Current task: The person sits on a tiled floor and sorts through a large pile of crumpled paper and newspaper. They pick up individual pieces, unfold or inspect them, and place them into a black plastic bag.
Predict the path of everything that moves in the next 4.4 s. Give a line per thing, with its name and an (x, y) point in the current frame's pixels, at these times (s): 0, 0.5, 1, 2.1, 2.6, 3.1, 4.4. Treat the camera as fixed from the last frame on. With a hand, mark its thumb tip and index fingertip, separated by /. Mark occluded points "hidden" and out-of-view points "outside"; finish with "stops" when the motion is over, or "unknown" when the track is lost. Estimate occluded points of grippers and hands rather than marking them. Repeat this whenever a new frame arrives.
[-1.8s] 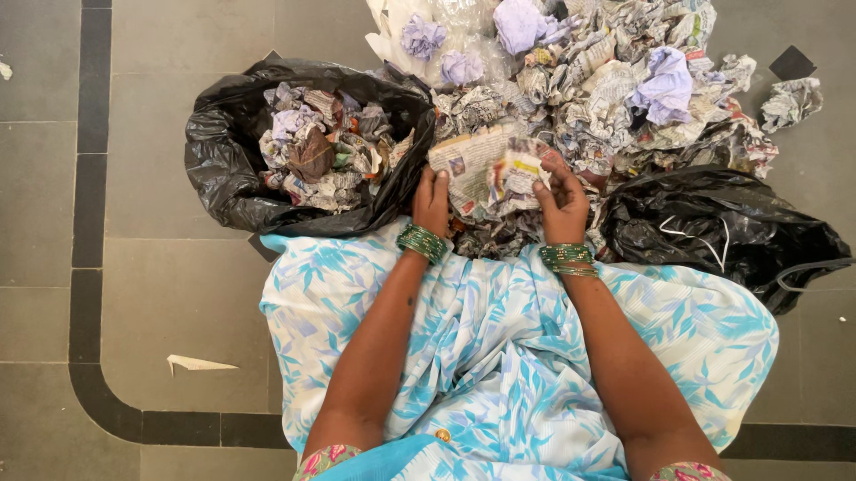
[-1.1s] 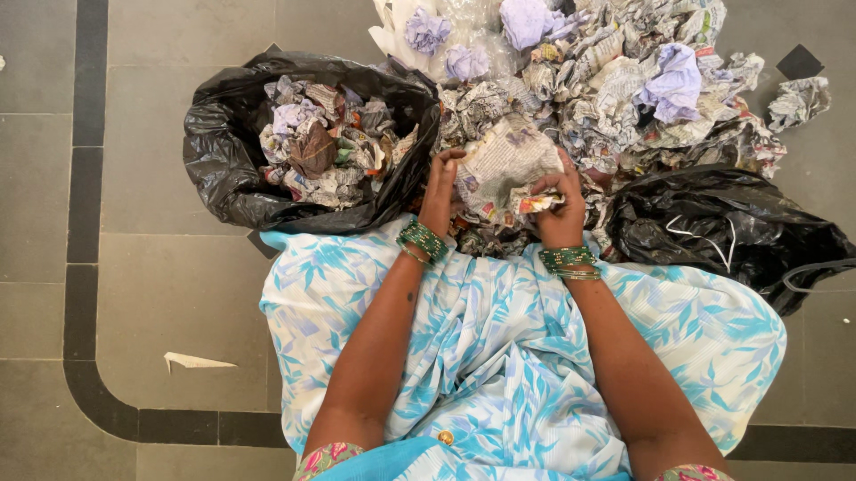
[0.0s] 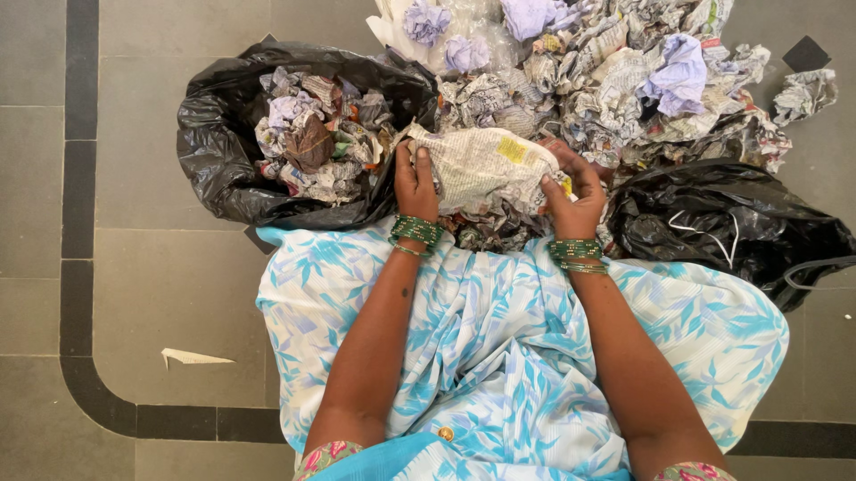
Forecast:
printed newspaper piece: (484, 167) (476, 164) (511, 158) (532, 176) (496, 183) (498, 173) (494, 191)
left hand: (423, 151)/(424, 145) (412, 153)/(399, 123) (460, 170)/(446, 125) (488, 181)/(464, 131) (483, 195)/(484, 163) (493, 193)/(490, 160) (497, 194)/(499, 178)
right hand: (546, 179)/(562, 153) (530, 189)/(560, 143) (564, 172)/(590, 144) (548, 178)/(553, 159) (531, 195)/(523, 172) (519, 196)/(511, 173) (508, 191)/(509, 174)

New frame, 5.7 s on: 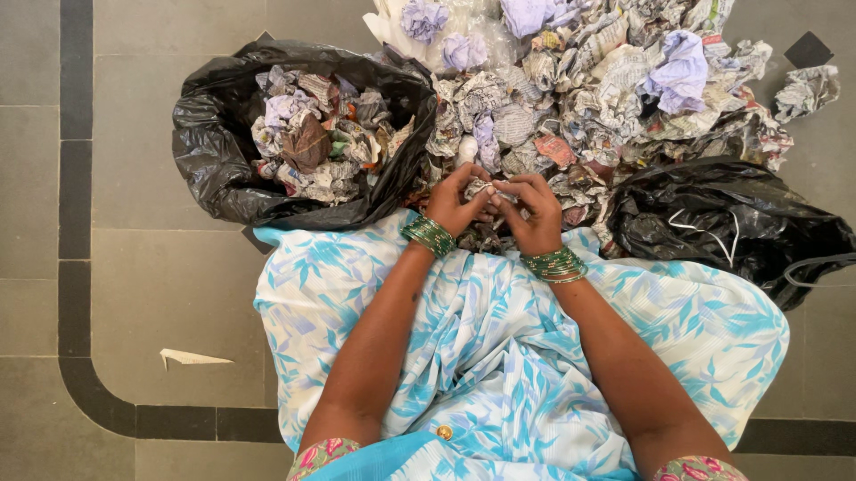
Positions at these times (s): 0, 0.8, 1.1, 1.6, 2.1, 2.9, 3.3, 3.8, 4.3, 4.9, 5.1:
printed newspaper piece: (484, 192) (487, 191) (497, 191) (499, 202) (527, 204) (494, 186) (380, 129) (345, 104) stops
crumpled white paper: (467, 151) (467, 151) (467, 151) (467, 151) (467, 151) (467, 151) (467, 151) (467, 151) (467, 151) (467, 155) (473, 179)
left hand: (491, 189)/(488, 180) (492, 187)/(480, 173) (497, 186)/(494, 179) (494, 187)/(502, 192) (487, 177)/(502, 191) (505, 194)/(505, 189) (391, 131)/(378, 125) (350, 144)/(302, 99) (464, 177)/(471, 153) (468, 171)/(462, 165) (478, 180)/(461, 166)
right hand: (496, 197)/(498, 182) (492, 206)/(493, 177) (502, 193)/(509, 198) (490, 206)/(493, 170) (535, 187)/(523, 202) (512, 202)/(499, 160) (511, 191)/(508, 155) (506, 190)/(506, 156) (499, 192)/(499, 160) (495, 196)/(493, 168) (497, 193)/(504, 160)

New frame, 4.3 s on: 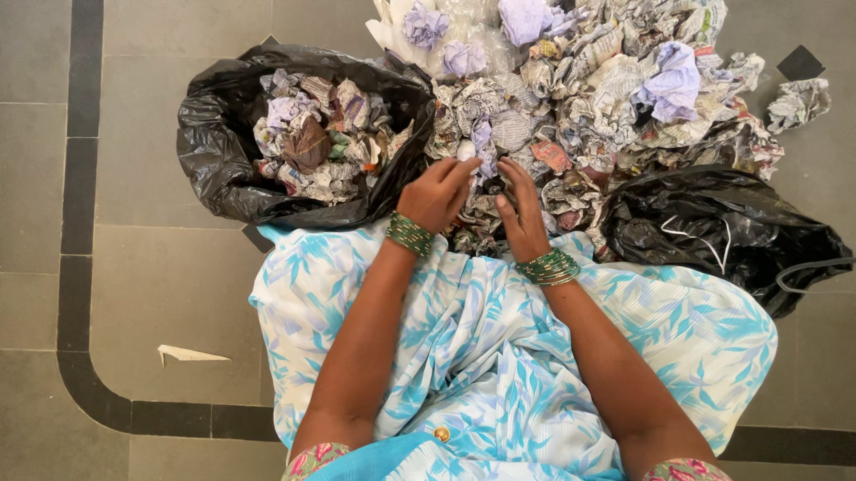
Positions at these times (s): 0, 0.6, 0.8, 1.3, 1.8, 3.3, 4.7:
crumpled white paper: (465, 152) (469, 158) (475, 182) (490, 196) (500, 201) (499, 193) (486, 180)
left hand: (465, 180)/(472, 157) (468, 174)/(462, 169) (479, 183)/(462, 169) (483, 179)/(485, 171) (496, 211)/(491, 180) (492, 209)/(492, 177) (480, 173)/(480, 172)
right hand: (500, 196)/(500, 164) (496, 200)/(493, 172) (498, 197)/(504, 164) (504, 194)/(508, 173) (512, 190)/(516, 185) (521, 190)/(537, 188) (502, 202)/(506, 192)

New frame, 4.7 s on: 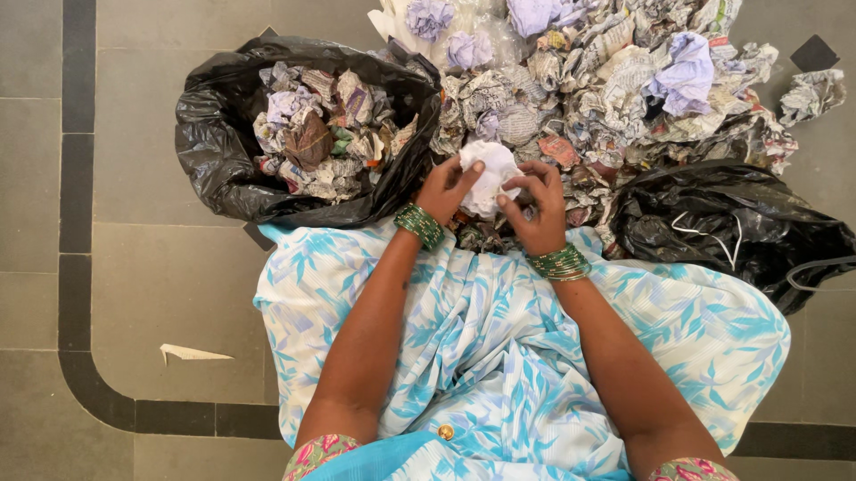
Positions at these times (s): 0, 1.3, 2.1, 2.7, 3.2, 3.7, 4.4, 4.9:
crumpled white paper: (488, 176) (486, 184) (511, 203) (502, 181) (496, 190) (493, 195) (475, 177) (375, 113)
left hand: (482, 170)/(483, 169) (484, 185)/(478, 161) (506, 208)/(502, 192) (500, 194)/(488, 170) (500, 200)/(499, 183) (492, 194)/(502, 179) (469, 167)/(481, 160) (369, 106)/(356, 91)
right hand: (504, 199)/(509, 188) (478, 224)/(485, 190) (523, 207)/(518, 178) (517, 199)/(503, 179) (501, 203)/(508, 182) (503, 195)/(504, 184) (491, 208)/(489, 180) (503, 204)/(494, 187)

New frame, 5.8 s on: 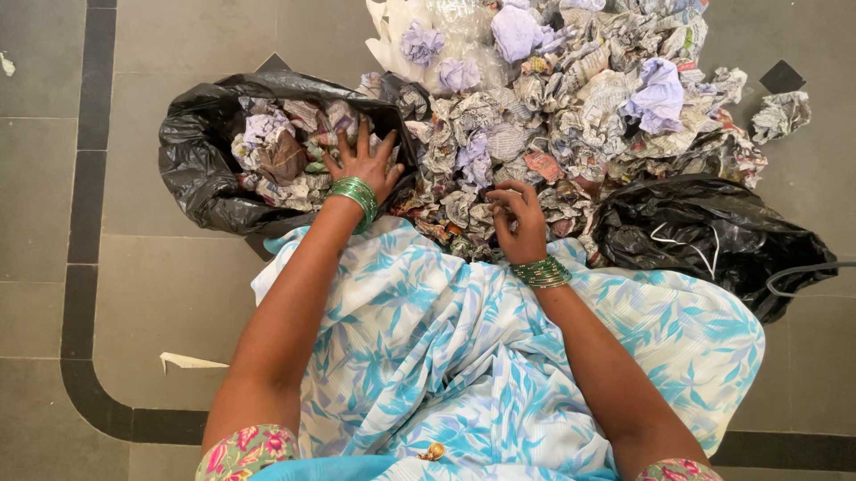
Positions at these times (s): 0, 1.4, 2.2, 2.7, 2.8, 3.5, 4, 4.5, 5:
clear plastic cup: hidden hidden (480, 69) (508, 195) (511, 204) (502, 205) (500, 212) (513, 217) (492, 216)
left hand: (400, 168)/(391, 134) (475, 194)/(476, 182) (479, 191)/(479, 182) (501, 210)/(493, 180) (502, 217)/(494, 185) (493, 211)/(491, 184) (492, 211)/(502, 194) (495, 210)/(508, 191) (481, 198)/(484, 180)
right hand: (499, 207)/(490, 195) (483, 113)/(493, 77) (478, 92)/(481, 60) (512, 211)/(524, 179) (514, 219)/(525, 190) (509, 212)/(507, 187) (513, 212)/(503, 197) (523, 207)/(511, 213) (505, 211)/(489, 190)

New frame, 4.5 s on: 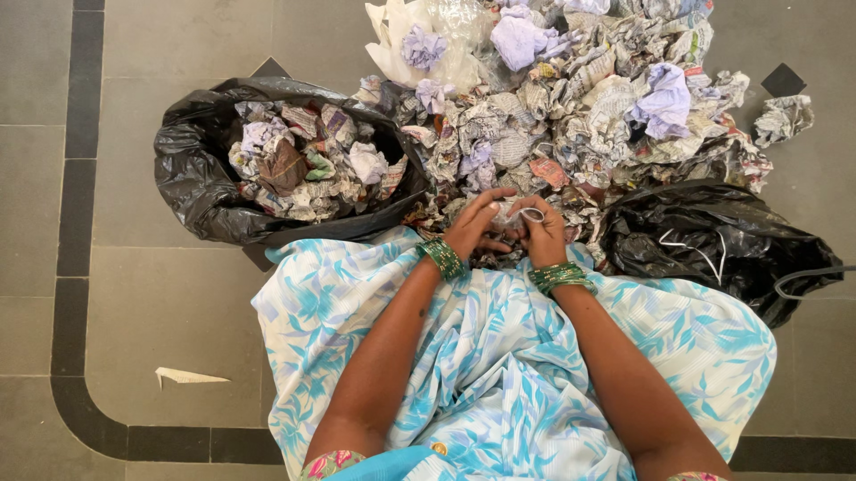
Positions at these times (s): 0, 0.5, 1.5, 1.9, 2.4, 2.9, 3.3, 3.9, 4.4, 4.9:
clear plastic cup: (515, 216) (495, 216) (512, 215) (502, 215) (520, 218) (716, 215) (704, 217) (690, 219) hidden hidden
black plastic bag with white string: (721, 247) (721, 247) (721, 247) (721, 247) (721, 247) (721, 247) (728, 227) (729, 203) (746, 215) (737, 221)
left hand: (498, 210)/(510, 190) (483, 198)/(486, 180) (498, 213)/(510, 194) (501, 216)/(495, 196) (520, 228)/(513, 189) (647, 218)/(652, 181) (646, 218)/(641, 196) (644, 214)/(661, 148) (625, 256)/(656, 193) (635, 260)/(667, 211)
right hand: (525, 206)/(513, 213) (509, 210)/(491, 190) (514, 214)/(510, 216) (514, 220)/(502, 205) (524, 220)/(519, 207) (724, 210)/(719, 204) (689, 241)/(709, 223) (724, 199)/(744, 187) (719, 236)/(765, 200) outside

